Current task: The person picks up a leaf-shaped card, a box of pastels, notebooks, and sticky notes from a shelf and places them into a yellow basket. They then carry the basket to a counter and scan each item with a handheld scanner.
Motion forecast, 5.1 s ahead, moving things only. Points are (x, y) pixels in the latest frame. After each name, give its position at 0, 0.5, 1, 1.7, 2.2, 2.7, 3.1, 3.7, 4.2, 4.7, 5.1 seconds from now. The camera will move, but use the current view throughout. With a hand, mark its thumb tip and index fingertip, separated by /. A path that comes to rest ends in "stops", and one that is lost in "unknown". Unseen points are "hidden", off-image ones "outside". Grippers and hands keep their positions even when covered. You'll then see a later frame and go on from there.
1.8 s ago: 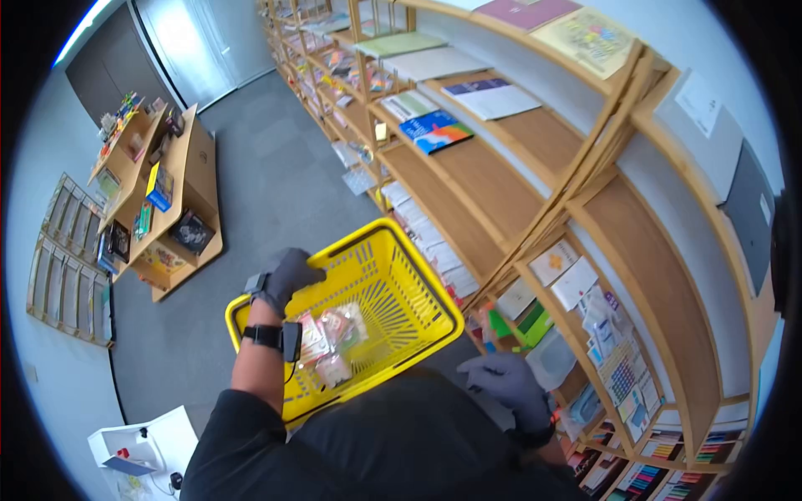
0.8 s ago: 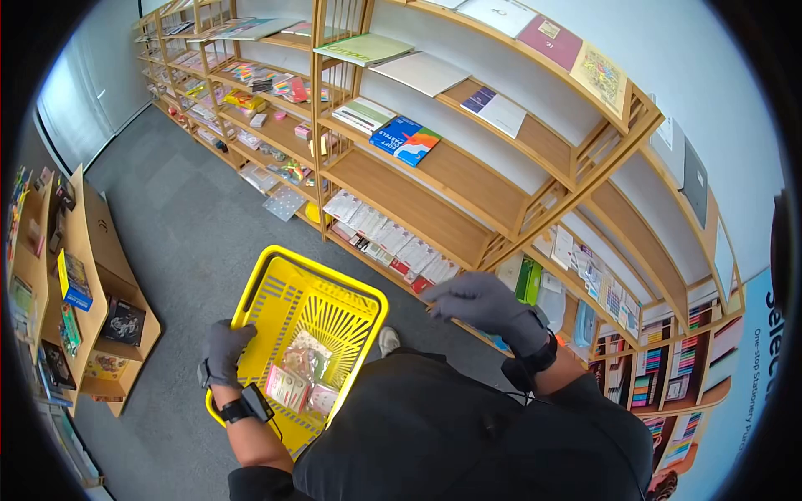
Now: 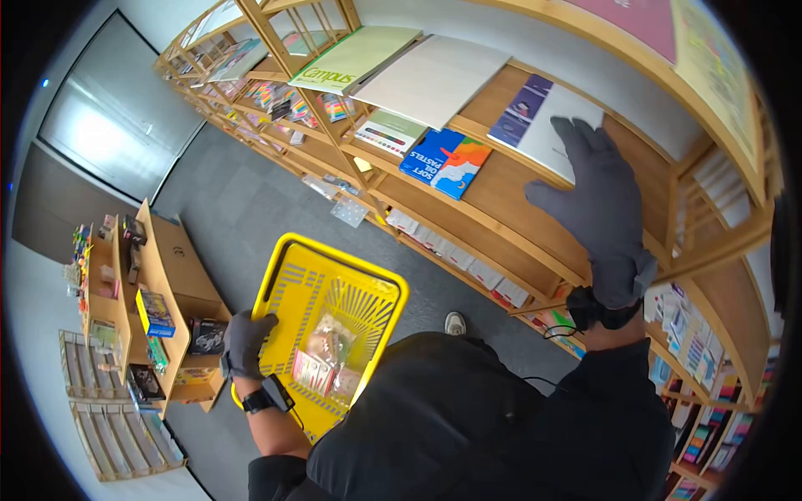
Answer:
yellow shopping basket: (326, 332) (338, 278) (306, 229) (289, 225) (285, 223) (281, 224) (282, 226) (277, 218) (278, 228) (295, 225) (293, 226)
purple and white notebook: (545, 123) (551, 113) (516, 64) (439, 39) (342, 59) (369, 27) (311, 115) (255, 247) (272, 222) (306, 236) (307, 234)
large beige notebook: (432, 78) (432, 78) (432, 78) (427, 42) (326, 79) (359, 36) (338, 50) (289, 160) (267, 239) (308, 248) (309, 247)
green Campus notebook: (357, 59) (357, 59) (357, 59) (357, 59) (322, 69) (368, 42) (371, 86) (307, 182) (272, 252) (309, 264) (310, 262)
blue soft oil pastels box: (445, 162) (445, 162) (445, 162) (445, 162) (445, 162) (445, 162) (445, 162) (445, 162) (445, 162) (445, 162) (436, 143)
left hand: (274, 319)/(269, 320) (293, 248)/(288, 252) (271, 198)/(270, 201) (252, 202)/(252, 205) (249, 204)/(249, 207) (249, 203)/(247, 204) (252, 199)/(252, 198) (249, 202)/(248, 205) (250, 204)/(250, 207) (256, 197)/(257, 201) (256, 198)/(256, 202)
right hand: (555, 169)/(570, 110) (553, 151)/(561, 112) (500, 75)/(508, 52) (410, 64)/(421, 42) (317, 88)/(317, 64) (340, 57)/(351, 38) (322, 71)/(339, 31) (258, 225)/(244, 225) (280, 197)/(267, 196) (420, 172)/(454, 139) (415, 155)/(448, 129)

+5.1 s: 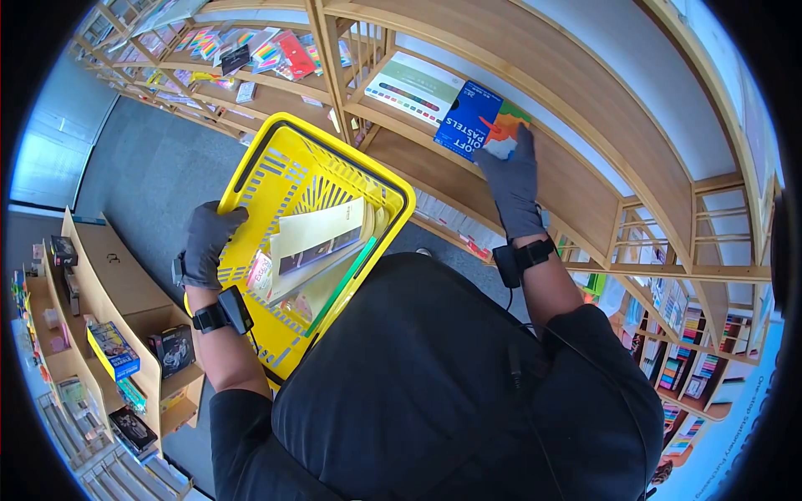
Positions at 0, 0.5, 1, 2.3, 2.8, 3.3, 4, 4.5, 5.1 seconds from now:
yellow shopping basket: (305, 240) (304, 244) (306, 243) (298, 238) (293, 239) (291, 237) (288, 239) stops
purple and white notebook: (317, 243) (315, 246) (320, 246) (306, 242) (305, 241) (304, 239) (299, 240) (299, 240) (293, 244)
large beige notebook: (328, 263) (327, 268) (329, 269) (319, 263) (315, 264) (315, 260) (313, 260) (312, 258) (305, 262)
green Campus notebook: (336, 283) (335, 285) (336, 286) (335, 274) (327, 278) (329, 274) stops
blue soft oil pastels box: (481, 124) (482, 129) (485, 130) (422, 84) (411, 88) (409, 83) (408, 72) (401, 52) (419, 43)
left hand: (240, 211)/(236, 213) (238, 218)/(233, 220) (245, 212)/(239, 217) (227, 226)/(223, 229) (228, 221)/(222, 222) (226, 221)/(221, 224) (225, 225)/(218, 229) stops
right hand: (480, 149)/(518, 122) (553, 142)/(532, 137) (550, 134)/(529, 133) (452, 92)/(458, 98) (459, 75)/(450, 85) (378, 117)/(386, 69) (413, 78)/(383, 61) (423, 61)/(394, 47) (439, 54)/(436, 40)

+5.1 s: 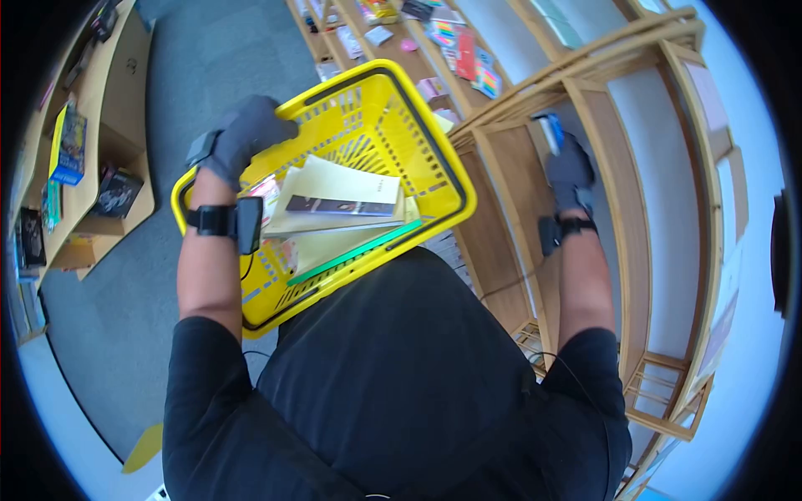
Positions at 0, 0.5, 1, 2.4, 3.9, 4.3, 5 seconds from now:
yellow shopping basket: (332, 192) (320, 191) (339, 361) outside outside outside outside
purple and white notebook: (338, 198) (333, 192) hidden outside outside outside outside
large beige notebook: (336, 222) (317, 221) hidden outside hidden outside outside
green Campus notebook: (348, 245) (320, 248) (294, 391) outside outside outside outside
blue soft oil pastels box: (551, 132) (479, 208) (348, 383) outside outside outside outside
green and white color set box: hidden (451, 208) (304, 389) hidden hidden hidden hidden
left hand: (291, 128)/(280, 119) (316, 117)/(311, 106) (371, 304)/(366, 260) outside outside outside outside
right hand: (556, 150)/(561, 139) (478, 272)/(514, 233) (339, 422)/(337, 394) outside outside outside outside

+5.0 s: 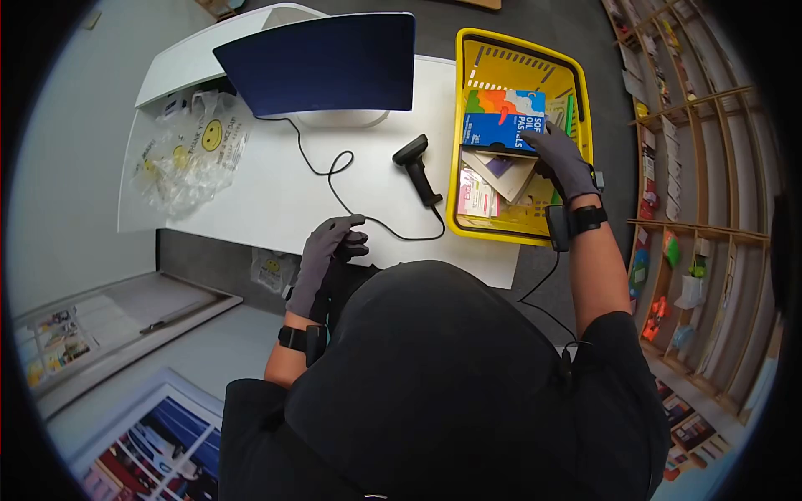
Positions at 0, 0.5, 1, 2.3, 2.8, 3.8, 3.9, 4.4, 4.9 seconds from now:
blue soft oil pastels box: (504, 121) (509, 94) (438, 170) (270, 178) (275, 180) (240, 205) (239, 202) (237, 201) (235, 192)
black handheld barcode scanner: (416, 167) (416, 167) hidden (378, 186) (325, 227) (393, 205) (396, 207) (395, 224) (452, 275)
left hand: (342, 218)/(360, 218) (254, 198)/(271, 202) (265, 172)/(311, 160) (250, 208)/(255, 196) (254, 213)/(263, 200) (231, 215)/(239, 211) (229, 211)/(240, 209) (229, 224)/(213, 229) (312, 158)/(319, 136)
right hand: (521, 132)/(534, 127) (498, 108)/(498, 118) (518, 190)/(502, 181) (354, 219)/(363, 196) (309, 265)/(305, 237) (376, 239)/(377, 215) (377, 242)/(378, 217) (374, 256)/(379, 235) (436, 310)/(441, 289)

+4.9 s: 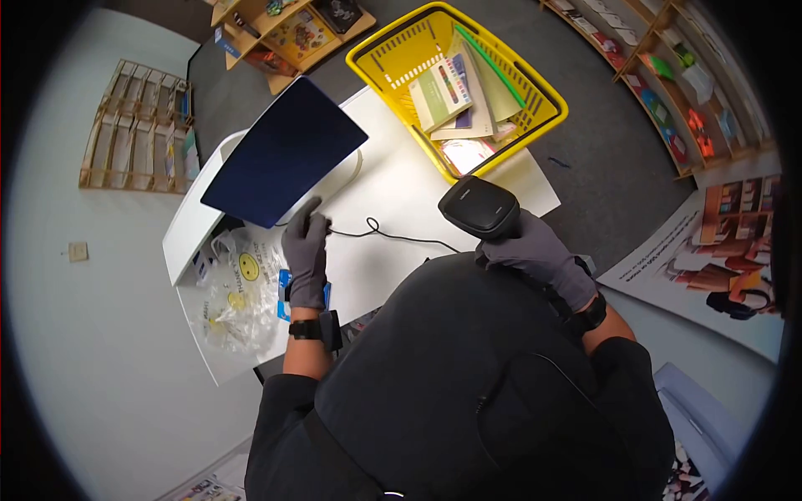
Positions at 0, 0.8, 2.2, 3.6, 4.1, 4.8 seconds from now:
green and white color set box: (440, 94) (451, 108) (371, 197) (309, 297) (307, 300) hidden
black handheld barcode scanner: (481, 213) (587, 256) (477, 234) (463, 209) (478, 211) (518, 229)
left hand: (322, 214)/(317, 197) (475, 90)/(480, 85) (326, 233)/(337, 224) (294, 324)/(296, 311) (293, 329)/(299, 328) (400, 158)/(413, 135)
right hand: (485, 246)/(481, 230) (573, 275)/(569, 265) (489, 275)/(467, 249) (477, 246)/(454, 238) (487, 250)/(458, 234) (516, 268)/(515, 244)

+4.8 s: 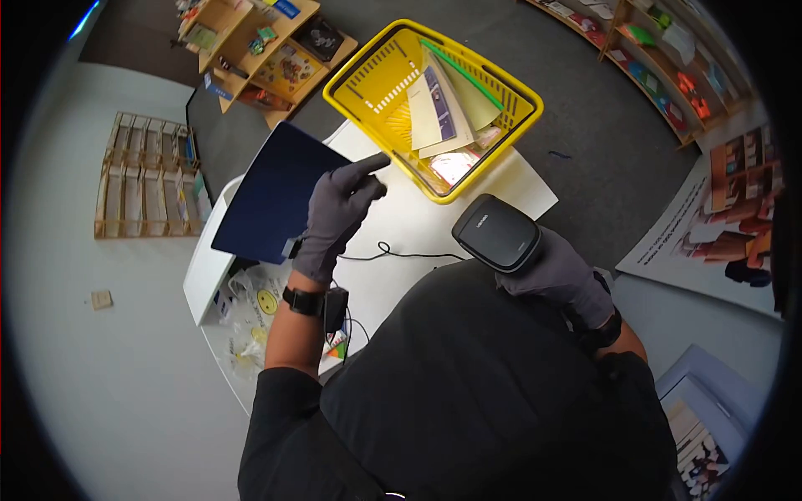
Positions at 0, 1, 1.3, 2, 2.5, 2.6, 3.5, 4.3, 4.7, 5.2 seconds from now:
purple and white notebook: (435, 109) (422, 86) (423, 99) (423, 192) (426, 193) (426, 194) (323, 341) (324, 335) (324, 335) hidden
large beige notebook: (456, 121) (456, 121) (456, 121) (456, 121) (456, 121) (456, 121) (456, 121) (456, 121) (456, 121) (429, 93)
black handheld barcode scanner: (497, 237) (551, 240) (528, 239) (506, 245) (506, 257) (505, 255) (400, 282) (457, 248) (543, 253) (585, 287)
left hand: (374, 185)/(383, 161) (435, 125)/(425, 117) (403, 130)/(407, 102) (405, 228)/(400, 214) (407, 229)/(402, 215) (405, 232)/(401, 217) (333, 356)/(330, 352) (289, 286)/(290, 278) (460, 141)/(454, 114) (461, 120)/(450, 125)
right hand: (500, 278)/(497, 253) (543, 277)/(544, 262) (521, 279)/(523, 259) (502, 284)/(501, 258) (503, 295)/(497, 266) (502, 296)/(495, 267) (421, 312)/(411, 305) (467, 282)/(459, 263) (529, 291)/(529, 273) (566, 321)/(568, 306)

